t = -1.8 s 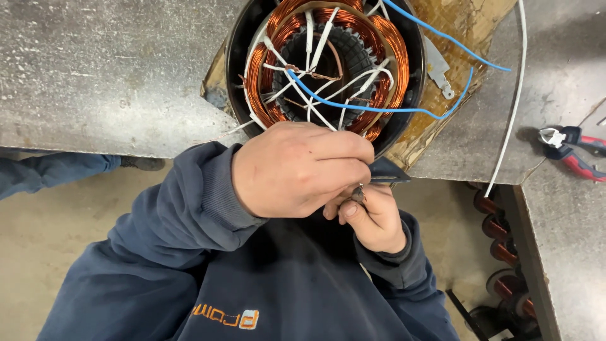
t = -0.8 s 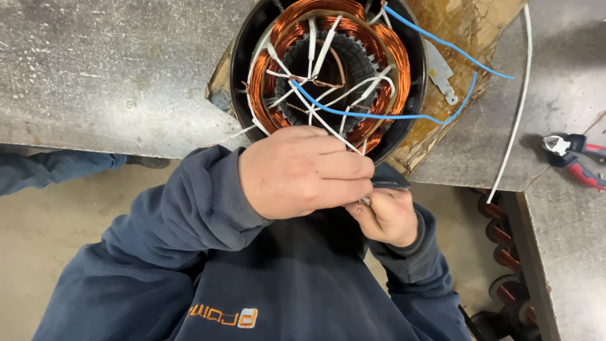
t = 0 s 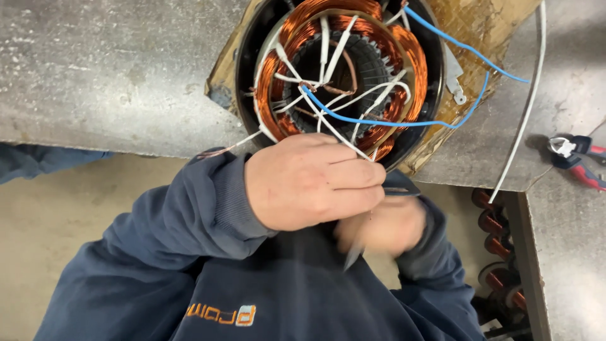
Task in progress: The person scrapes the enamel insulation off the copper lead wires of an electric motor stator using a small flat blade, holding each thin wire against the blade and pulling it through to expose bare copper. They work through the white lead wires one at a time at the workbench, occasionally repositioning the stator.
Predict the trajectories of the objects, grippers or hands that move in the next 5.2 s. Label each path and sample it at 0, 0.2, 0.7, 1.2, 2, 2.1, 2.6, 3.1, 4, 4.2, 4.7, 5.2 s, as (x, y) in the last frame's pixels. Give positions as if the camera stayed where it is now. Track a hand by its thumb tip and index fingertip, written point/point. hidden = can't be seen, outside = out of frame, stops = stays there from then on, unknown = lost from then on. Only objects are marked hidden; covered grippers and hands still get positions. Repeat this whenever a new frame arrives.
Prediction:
small metal pliers: (356, 248) (362, 270) (365, 204) (364, 206) (365, 210) (365, 211) (361, 248) (346, 221) (375, 224) (384, 223) (399, 228) hidden
left hand: (354, 199)/(373, 188) (351, 194)/(374, 186) (349, 205)/(370, 195) (347, 205)/(372, 195) (356, 209)/(369, 196) (353, 207)/(369, 197) (351, 194)/(368, 189) (353, 210)/(375, 198) (351, 205)/(374, 200) (349, 207)/(369, 201) (351, 209)/(372, 208) (356, 203)/(356, 200)
right hand: (349, 235)/(346, 233) (340, 258)/(345, 242) (347, 209)/(346, 212) (348, 211)/(348, 210) (342, 207)/(346, 202) (342, 208)/(345, 199) (335, 251)/(329, 238) (345, 236)/(314, 226) (363, 231)/(370, 229) (391, 247)/(415, 237) (410, 241)/(431, 228) (428, 225)/(436, 182)

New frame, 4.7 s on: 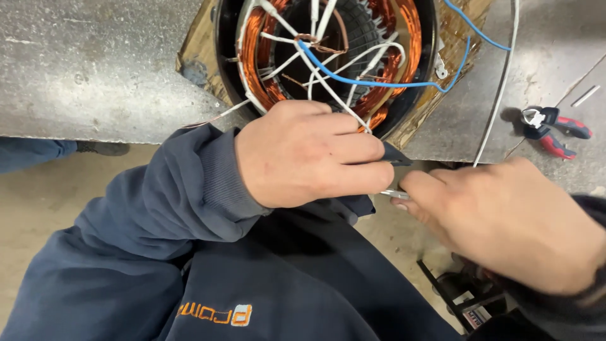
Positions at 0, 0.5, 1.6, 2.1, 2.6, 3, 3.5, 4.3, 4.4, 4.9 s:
small metal pliers: (398, 195) hidden (359, 198) (373, 192) (388, 193) (386, 220) (352, 212) (352, 208) (353, 205) (378, 189)
white-sleeved copper lead wire: (354, 116) (355, 109) (354, 121) (354, 117) (360, 120) (353, 118) (345, 121) (344, 121) (345, 122) (362, 128)
left hand: (355, 172)/(379, 169) (359, 167)/(358, 164) (358, 181)/(380, 169) (364, 172)/(381, 168) (363, 176)/(372, 176) (369, 177)/(381, 175) (367, 182)/(372, 177) (365, 182)/(373, 176) (364, 182)/(373, 177) (365, 181)/(381, 172)
right hand: (410, 207)/(430, 191) (433, 183)/(439, 138) (366, 212)/(325, 222) (363, 203)/(350, 207) (439, 210)/(437, 179) (391, 236)/(350, 230) (363, 223)/(321, 232) (361, 222)/(319, 227) (362, 222)/(320, 227) (372, 198)/(381, 186)

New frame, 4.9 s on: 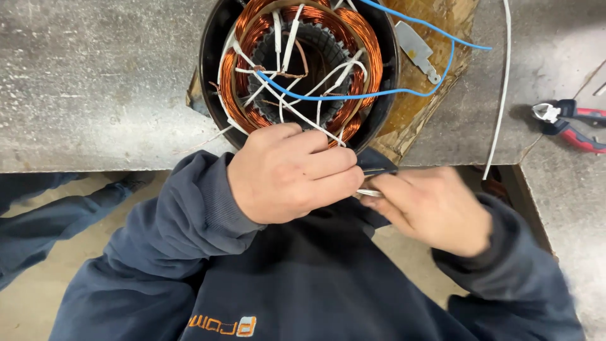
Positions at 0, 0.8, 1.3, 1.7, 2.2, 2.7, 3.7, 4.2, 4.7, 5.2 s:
small metal pliers: (372, 193) (442, 116) (422, 106) stops
white-sleeved copper lead wire: (329, 134) (323, 137) (309, 136) (308, 135) (308, 133) (305, 131) (306, 132) (311, 136) (306, 131) (299, 128)
left hand: (340, 183)/(353, 173) (340, 176)/(351, 167) (329, 187)/(334, 179) (328, 186)/(322, 180) (330, 183)/(323, 181) (327, 183)/(329, 174) (325, 175)/(333, 168) (327, 175)/(341, 169) (332, 178)/(333, 166) (328, 176)/(333, 164)
right hand: (369, 203)/(378, 191) (435, 116)/(446, 110) (337, 233)/(365, 199) (341, 225)/(372, 190) (330, 212)/(365, 188) (337, 199)/(355, 191) (352, 184)/(380, 166) (357, 183)/(371, 177) (346, 174)/(359, 162) (352, 187)/(358, 177)

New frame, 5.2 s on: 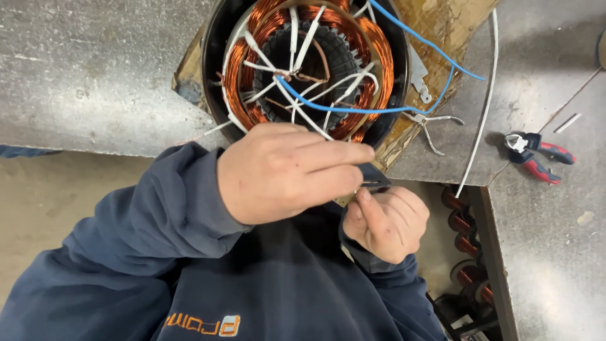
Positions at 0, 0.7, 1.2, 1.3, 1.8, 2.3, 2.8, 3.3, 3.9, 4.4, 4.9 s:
small metal pliers: (431, 124) (445, 120) (491, 198) (462, 228) (349, 225) (336, 221) (396, 214) (338, 208) (449, 266) (336, 195) (334, 201)
white-sleeved copper lead wire: (318, 130) (325, 126) (322, 138) (316, 142) (293, 148) (294, 147) (288, 127) (289, 128) (299, 132) (298, 129) (287, 114)
left hand: (340, 186)/(349, 176) (351, 177)/(367, 170) (342, 193)/(349, 189) (341, 201)/(345, 197) (321, 206)/(343, 195) (321, 205)/(338, 199) (333, 196)/(335, 187) (329, 197)/(331, 190) (317, 195)/(329, 184) (322, 190)/(319, 180) (317, 180)/(316, 176)
right hand: (356, 198)/(363, 189) (418, 125)/(435, 109) (543, 213)/(548, 184) (501, 231)/(479, 208) (357, 188)/(380, 184) (354, 213)/(375, 206) (371, 201)/(439, 189) (341, 191)/(395, 179) (443, 222)/(481, 214) (349, 176)/(393, 173) (396, 228)/(420, 206)

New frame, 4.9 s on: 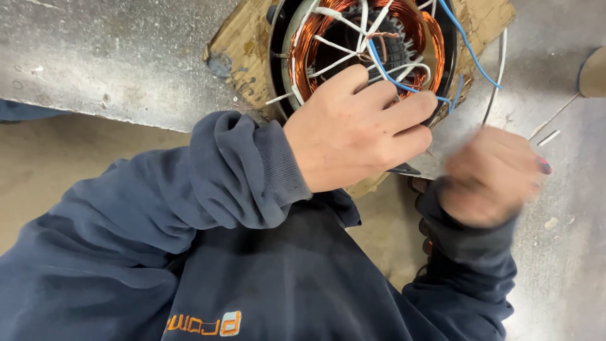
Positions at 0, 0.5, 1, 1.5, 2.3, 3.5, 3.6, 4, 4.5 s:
small metal pliers: (430, 151) (433, 154) (433, 156) (432, 158) (441, 165) (482, 187) (486, 189) (443, 233) (478, 192)
white-sleeved copper lead wire: (382, 72) (381, 95) (388, 94) (392, 88) (381, 98) (391, 104) stops
left hand: (401, 136)/(406, 131) (392, 147)/(397, 141) (389, 136)/(390, 139) (395, 136)/(386, 139) (401, 153)/(397, 150) (411, 161)/(425, 156) (407, 159)/(414, 157) (398, 157)/(404, 159) (422, 167)/(433, 159)
right hand: (467, 180)/(465, 170) (388, 157)/(432, 145) (443, 203)/(463, 186) (409, 153)/(464, 150) (402, 167)/(447, 156) (431, 192)/(511, 193) (429, 172)/(510, 169) (415, 213)/(482, 201) (400, 180)/(439, 185)

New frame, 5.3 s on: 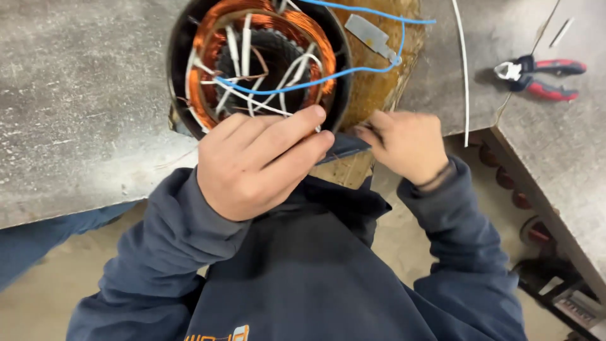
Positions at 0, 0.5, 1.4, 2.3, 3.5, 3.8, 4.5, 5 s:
small metal pliers: (371, 132) (373, 87) stops
white-sleeved copper lead wire: (275, 110) (313, 118) (311, 111) (309, 109) (307, 108) (303, 107) (293, 111) (297, 113)
left hand: (308, 147)/(324, 131) (297, 171)/(320, 158) (331, 177)/(317, 164) (323, 162)/(331, 148) (303, 170)/(299, 161) (323, 158)/(299, 161) (326, 185)/(291, 180) (291, 179)/(285, 179)
right hand: (358, 131)/(376, 131) (400, 151)/(401, 147) (330, 167)/(348, 156) (329, 174)/(345, 157) (333, 163)/(349, 150) (325, 165)/(339, 153) (327, 166)/(342, 155) (385, 60)/(397, 41)

